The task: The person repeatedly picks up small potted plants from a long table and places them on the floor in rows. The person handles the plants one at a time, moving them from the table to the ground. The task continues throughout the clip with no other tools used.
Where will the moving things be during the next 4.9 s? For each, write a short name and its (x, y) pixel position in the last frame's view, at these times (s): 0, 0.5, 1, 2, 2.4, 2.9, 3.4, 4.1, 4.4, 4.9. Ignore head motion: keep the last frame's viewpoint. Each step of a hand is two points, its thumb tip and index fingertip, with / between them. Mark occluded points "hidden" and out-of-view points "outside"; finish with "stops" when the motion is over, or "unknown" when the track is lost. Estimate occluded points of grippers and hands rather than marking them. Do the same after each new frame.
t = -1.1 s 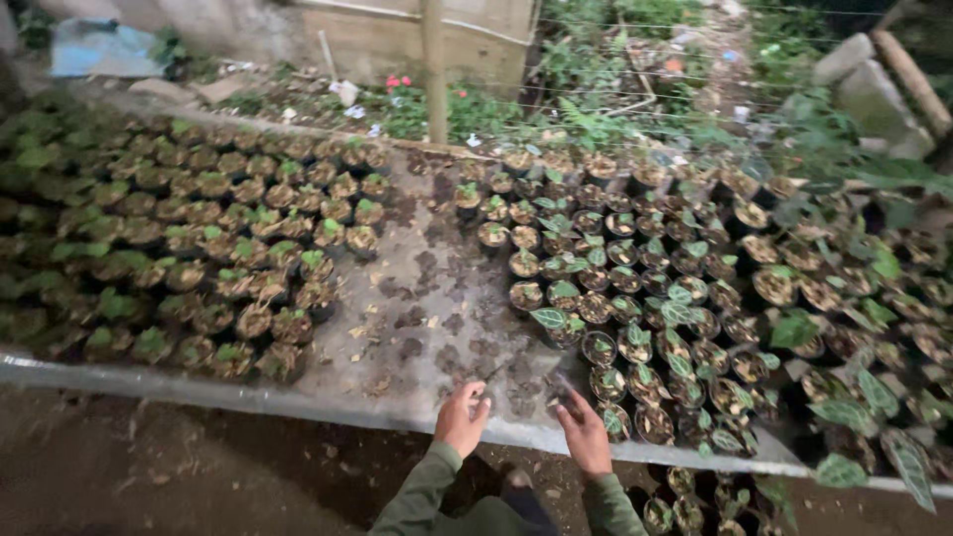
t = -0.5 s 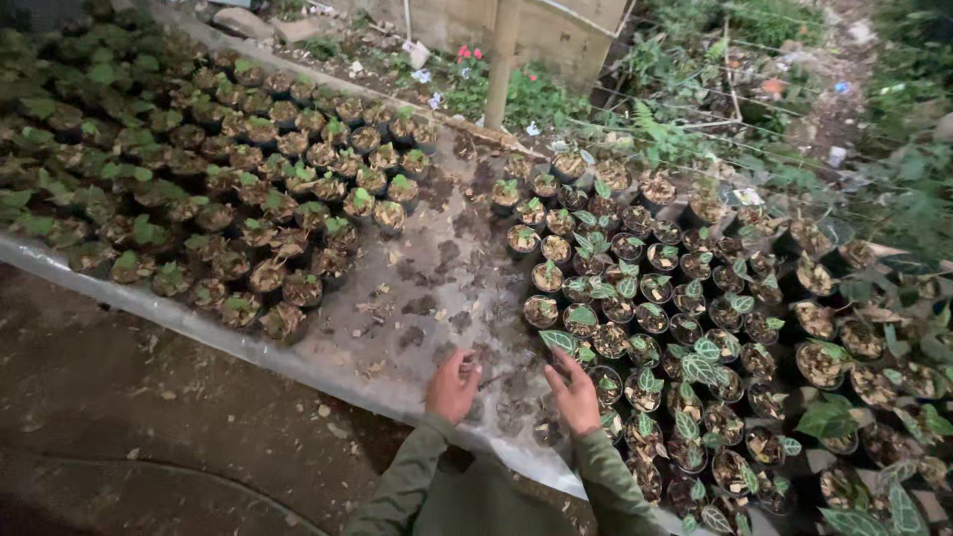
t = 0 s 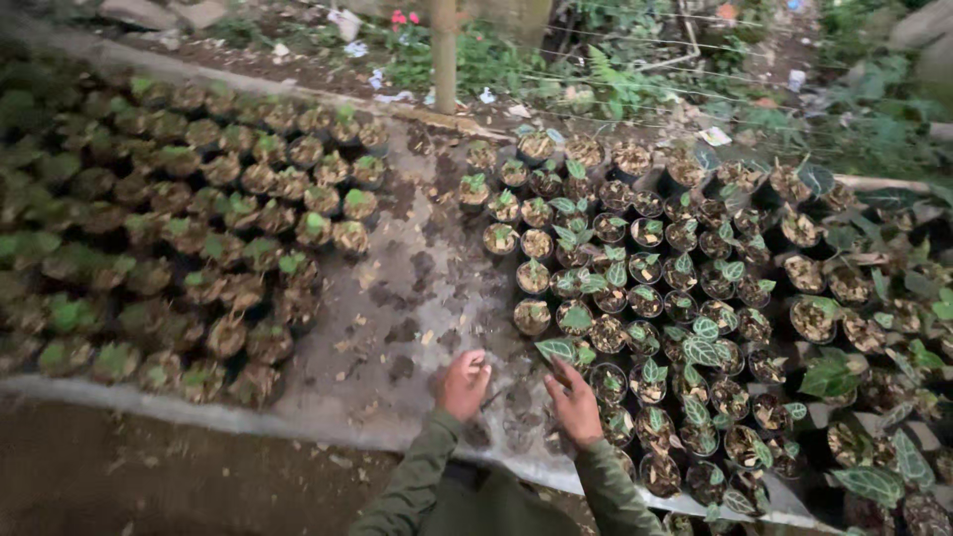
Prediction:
small black pot with green seedling and wood chips: (500, 241) (500, 241) (503, 223) (454, 241) (462, 296) (534, 394) (587, 509) outside outside outside
left hand: (487, 368)/(483, 354) (475, 294)/(470, 281) (497, 236)/(481, 221) (441, 252)/(434, 239) (445, 307)/(445, 289) (507, 395)/(513, 377) (552, 485)/(564, 467) (556, 510)/(577, 505) (542, 527)/(555, 530) outside
right hand: (548, 381)/(555, 356) (512, 343)/(526, 327) (502, 333)/(516, 322) (496, 354)/(510, 342) (495, 380)/(508, 368) (541, 463)/(556, 452) outside/(579, 534) outside outside outside

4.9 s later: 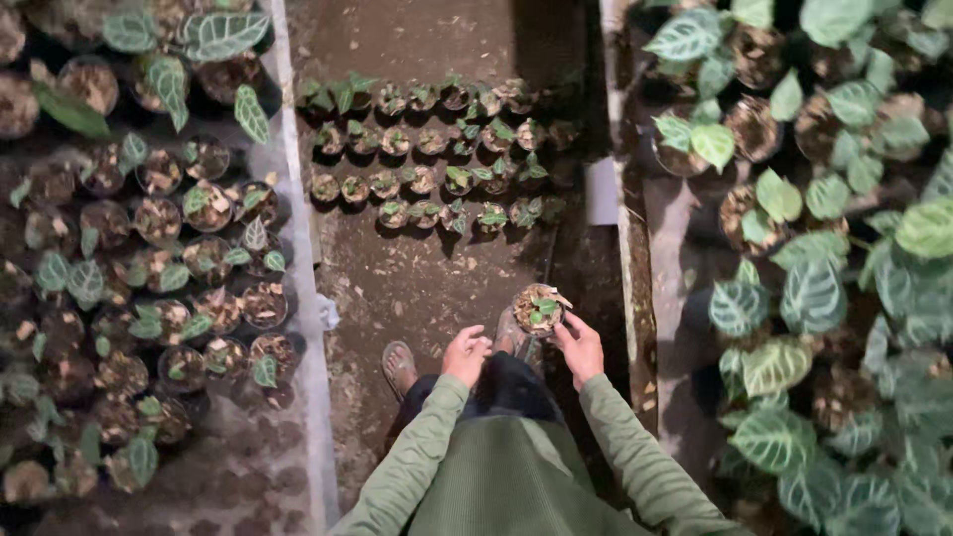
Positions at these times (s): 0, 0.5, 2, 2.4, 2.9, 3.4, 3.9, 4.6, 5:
small black pot with green seedling and wood chips: (538, 310) (451, 217) (389, 176) (379, 172) stops
left hand: (485, 339)/(483, 326) (470, 274)/(458, 266) (396, 218)/(392, 221) (429, 231)/(423, 231) (447, 273)/(443, 271) (357, 355)/(349, 348) (269, 480)/(265, 472) (163, 475)/(161, 466) (115, 438)/(111, 435)
right hand: (557, 325)/(557, 311) (497, 254)/(496, 241) (478, 200)/(476, 193) (478, 203)/(475, 195) (488, 220)/(482, 208) (391, 327)/(380, 311) (292, 407)/(281, 394) (162, 415)/(159, 403) (104, 385)/(100, 373)

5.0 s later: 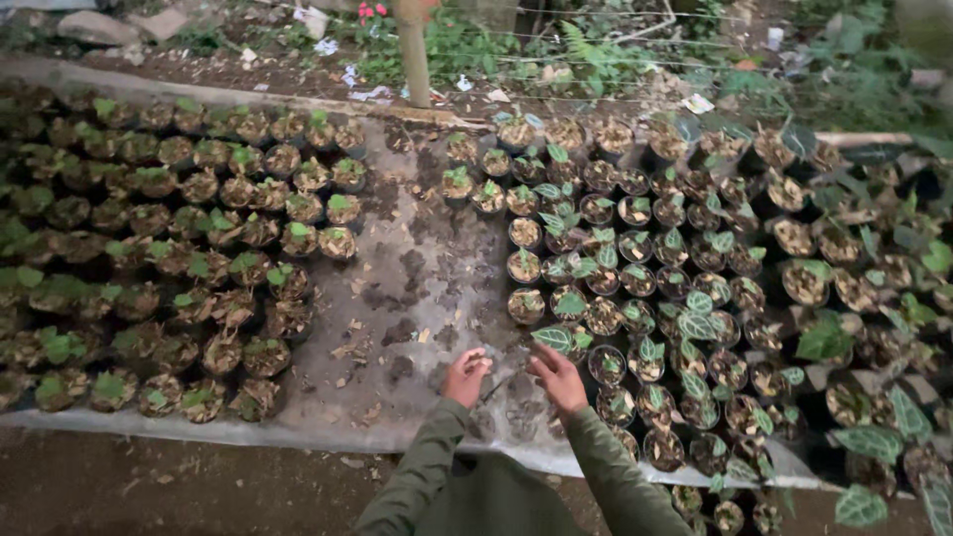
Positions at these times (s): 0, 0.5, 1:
left hand: (487, 357)/(486, 345) (499, 354)/(497, 345) (425, 315)/(424, 309)
right hand: (535, 362)/(536, 344) (540, 345)/(540, 335) (486, 239)/(487, 236)

